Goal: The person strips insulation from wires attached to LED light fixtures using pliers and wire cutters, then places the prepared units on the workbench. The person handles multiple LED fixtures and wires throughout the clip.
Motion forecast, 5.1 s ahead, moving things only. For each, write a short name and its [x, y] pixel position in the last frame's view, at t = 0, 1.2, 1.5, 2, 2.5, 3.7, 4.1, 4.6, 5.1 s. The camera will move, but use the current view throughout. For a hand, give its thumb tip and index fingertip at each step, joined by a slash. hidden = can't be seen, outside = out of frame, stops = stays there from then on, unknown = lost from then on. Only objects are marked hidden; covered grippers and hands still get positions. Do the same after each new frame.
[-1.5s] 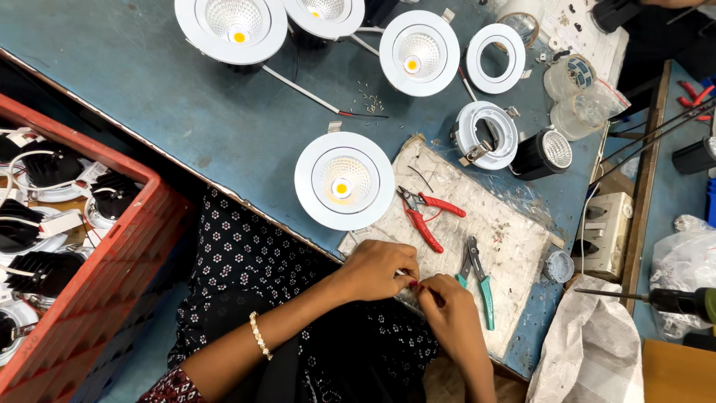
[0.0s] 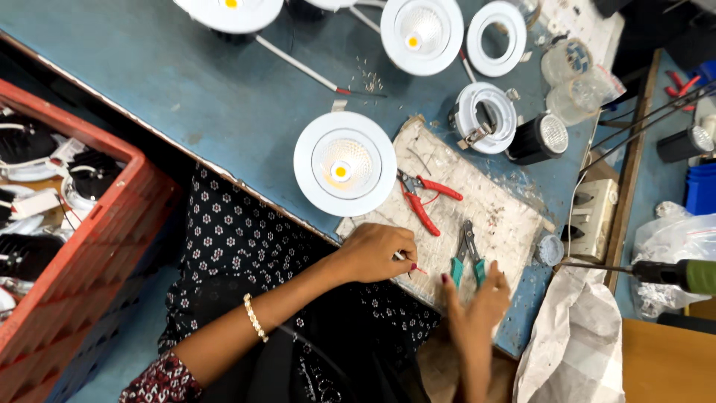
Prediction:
green-handled wire stripper: [469, 255] [422, 310] [422, 309] [427, 308] [428, 308] [437, 304] [439, 306] [435, 305] [431, 308]
left hand: [410, 267]/[404, 263] [425, 261]/[422, 256] [421, 260]/[424, 256] [423, 258]/[422, 254] [420, 257]/[421, 253] [419, 253]/[421, 251] [419, 253]/[419, 250] [420, 257]/[420, 253] [419, 263]/[425, 258]
right hand: [448, 281]/[492, 266] [393, 343]/[428, 286] [414, 324]/[427, 283] [412, 325]/[426, 280] [411, 321]/[425, 282] [414, 345]/[434, 280] [464, 311]/[429, 272] [431, 322]/[430, 277] [429, 321]/[424, 281]

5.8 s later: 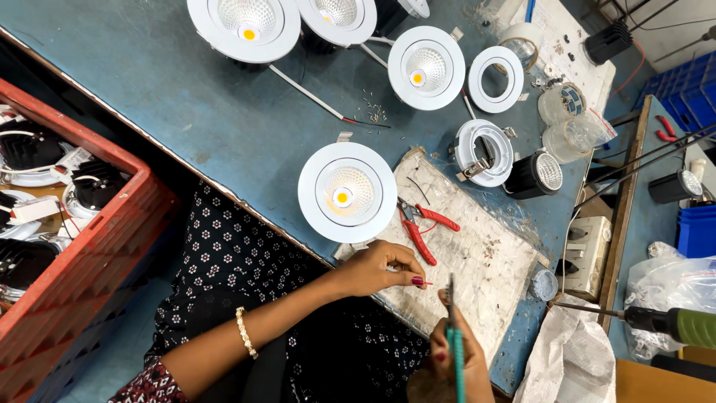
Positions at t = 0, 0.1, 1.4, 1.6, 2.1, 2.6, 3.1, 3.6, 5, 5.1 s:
green-handled wire stripper: [454, 330] [441, 332] [433, 331] [431, 333] [421, 335] [469, 311] [466, 281] stops
left hand: [415, 284]/[420, 282] [416, 283]/[420, 280] [418, 279]/[418, 276] [419, 285]/[420, 280] [411, 284]/[415, 285] [418, 287]/[421, 285] [416, 298]/[411, 292] [410, 299]/[408, 295] [407, 303]/[405, 297] [408, 305]/[404, 298]
right hand: [432, 350]/[445, 299] [421, 367]/[436, 304] [426, 351]/[428, 302] [424, 348]/[430, 304] [412, 353]/[407, 305] [459, 318]/[474, 291] [432, 306]/[428, 283] [420, 309]/[414, 315] [423, 312]/[424, 327] [424, 316]/[423, 331]

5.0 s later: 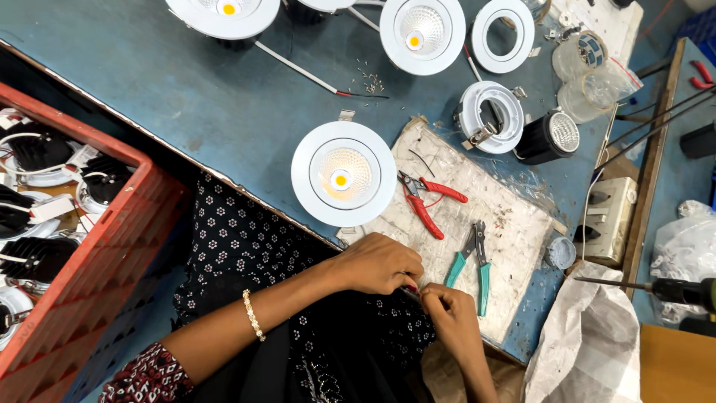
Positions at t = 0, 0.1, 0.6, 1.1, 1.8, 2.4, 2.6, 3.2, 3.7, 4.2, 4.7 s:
green-handled wire stripper: [474, 260] [474, 260] [474, 260] [474, 260] [474, 260] [474, 260] [474, 260] [475, 254] [458, 329] [463, 326] [447, 324]
left hand: [411, 287]/[409, 281] [412, 289]/[408, 282] [413, 282]/[411, 278] [409, 283]/[411, 279] [407, 287]/[407, 283] [407, 282]/[405, 281] [408, 274]/[408, 270] [418, 278]/[425, 272] [416, 267]/[419, 265] stops
right hand: [429, 294]/[431, 309] [431, 298]/[431, 313] [458, 327]/[459, 308] [427, 294]/[418, 303] [431, 297]/[428, 314] [439, 306]/[437, 322] [504, 347]/[495, 360] [454, 265]/[494, 253] [463, 332]/[444, 290] [467, 332]/[448, 289] [435, 311]/[434, 284]

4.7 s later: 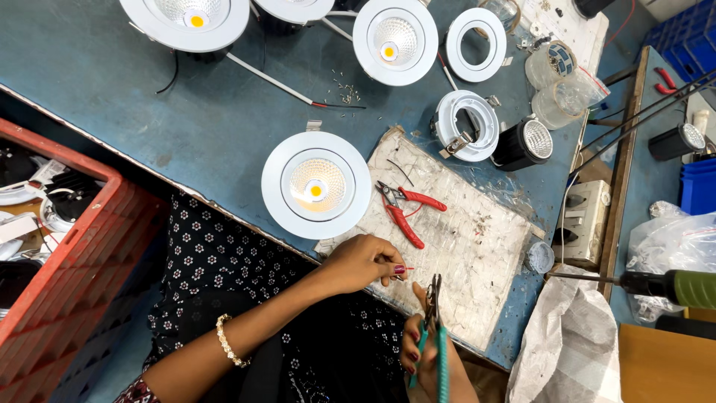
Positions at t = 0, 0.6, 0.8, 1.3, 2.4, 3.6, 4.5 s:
green-handled wire stripper: [433, 328] [410, 318] [410, 318] [416, 321] [417, 321] [465, 303] [455, 272]
white LED downlight with cable: [315, 185] [314, 184] [314, 184] [314, 185] [316, 183] [318, 185] [274, 207]
left hand: [399, 271]/[400, 273] [395, 269]/[399, 268] [395, 270]/[399, 267] [395, 272]/[401, 268] [395, 269]/[399, 265] [397, 269]/[405, 270] [272, 201]/[266, 126]
right hand: [420, 315]/[419, 289] [380, 356]/[418, 279] [384, 355]/[418, 277] [394, 371]/[419, 279] [409, 341]/[417, 281] [443, 312]/[468, 271] [444, 255]/[481, 235]

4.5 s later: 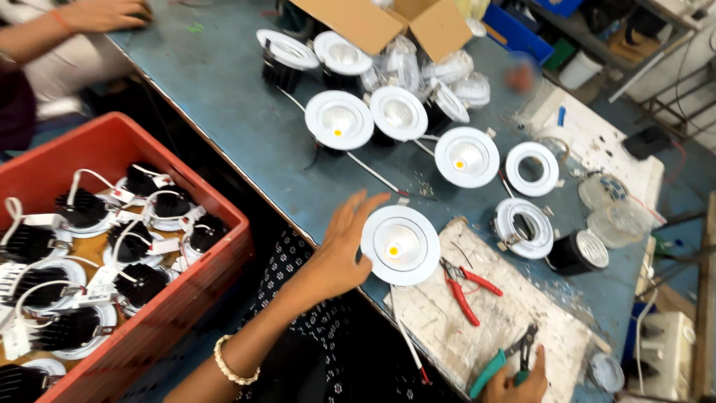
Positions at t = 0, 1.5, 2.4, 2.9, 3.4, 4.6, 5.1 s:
red-handled wire cutters: [464, 285] [470, 284] [471, 294] [522, 362] outside [449, 366] [469, 350]
white LED downlight with cable: [399, 245] [208, 11] [275, 56] [275, 56] hidden hidden hidden
white LED downlight with cable: [339, 120] [339, 120] [347, 133] [397, 231] [431, 225] [413, 235] [411, 237]
black wire offcut: hidden hidden hidden hidden hidden [465, 340] [476, 327]
left hand: [379, 254]/[390, 205] [228, 43]/[208, 16] [338, 156]/[330, 142] [372, 249]/[375, 231] [422, 344]/[434, 330] [439, 330]/[437, 337] [451, 314]/[450, 323]
right hand: [500, 350]/[539, 337] [443, 295]/[471, 273] [459, 307]/[471, 285] [490, 374]/[491, 349] outside/[434, 397] [437, 388]/[427, 373] [459, 367]/[463, 357]

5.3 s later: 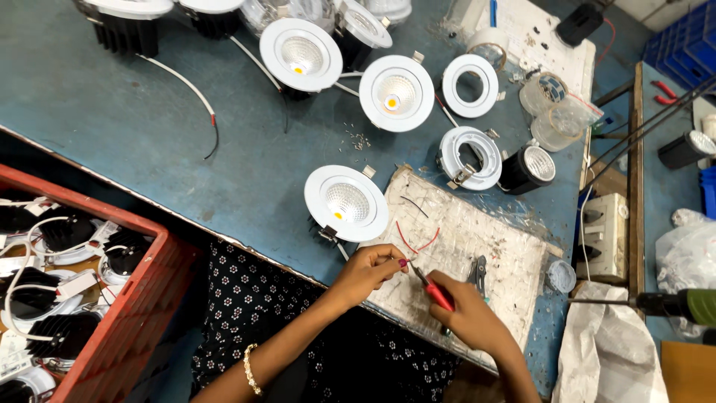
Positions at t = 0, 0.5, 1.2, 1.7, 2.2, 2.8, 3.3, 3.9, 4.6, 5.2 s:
green-handled wire stripper: [478, 280] [478, 280] [478, 280] [478, 280] [478, 280] [481, 292] [426, 336] [406, 333] [413, 330] [414, 328]
red-handled wire cutters: [434, 291] [424, 298] [431, 295] [438, 244] stops
black wire offcut: [434, 272] [437, 249] [441, 218] stops
left hand: [403, 266]/[404, 272] [401, 264]/[401, 273] [400, 268]/[400, 276] [386, 269]/[396, 256] [390, 279]/[391, 274] [390, 286]/[393, 283] [393, 281]/[397, 277] [394, 283]/[396, 281] [398, 282]/[394, 283] [401, 283]/[398, 283]
right hand: [431, 307]/[432, 292] [423, 318]/[414, 312] [424, 309]/[424, 305] [419, 279]/[414, 256] [451, 265]/[459, 251] [467, 308]/[490, 293] [429, 355]/[407, 316] [383, 365]/[406, 306] [397, 351]/[404, 304] [407, 344]/[413, 308]

